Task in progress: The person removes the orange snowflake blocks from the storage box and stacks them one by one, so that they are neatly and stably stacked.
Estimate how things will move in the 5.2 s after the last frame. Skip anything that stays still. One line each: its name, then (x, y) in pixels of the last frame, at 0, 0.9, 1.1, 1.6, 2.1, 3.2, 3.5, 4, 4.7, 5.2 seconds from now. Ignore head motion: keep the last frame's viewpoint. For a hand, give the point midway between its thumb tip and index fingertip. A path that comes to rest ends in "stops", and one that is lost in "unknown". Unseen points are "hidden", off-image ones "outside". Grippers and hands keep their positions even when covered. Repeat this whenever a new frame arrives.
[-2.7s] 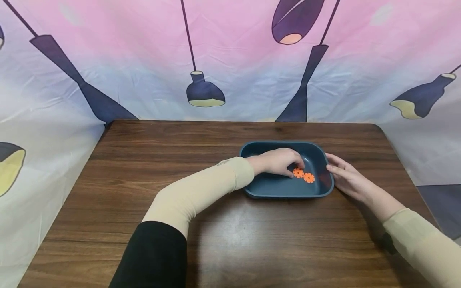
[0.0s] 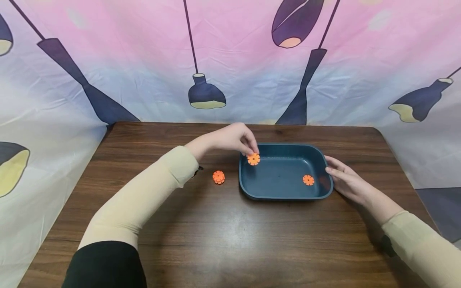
orange snowflake block: (254, 158) (219, 170) (219, 172) (218, 174) stops
left hand: (250, 154) (215, 166) (213, 167) (212, 169) (212, 170) (227, 158) (243, 157) (269, 160) (291, 170) (299, 177)

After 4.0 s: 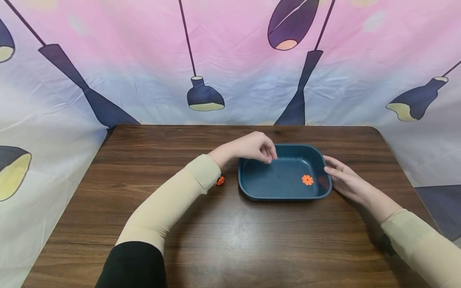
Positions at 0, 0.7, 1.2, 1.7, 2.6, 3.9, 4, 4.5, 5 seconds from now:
orange snowflake block: (308, 180) (308, 180) (308, 180) (308, 180) (308, 180) (288, 188) (286, 185) (269, 168) (242, 162)
left hand: (267, 161) (290, 170) (298, 177) (301, 179) (303, 184) (287, 185) (284, 183) (266, 165) (238, 158)

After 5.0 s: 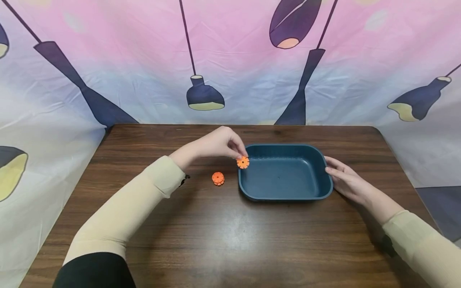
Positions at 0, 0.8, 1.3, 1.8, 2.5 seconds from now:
orange snowflake block: (243, 162) (218, 173) (218, 176) stops
left hand: (238, 159) (212, 169) stops

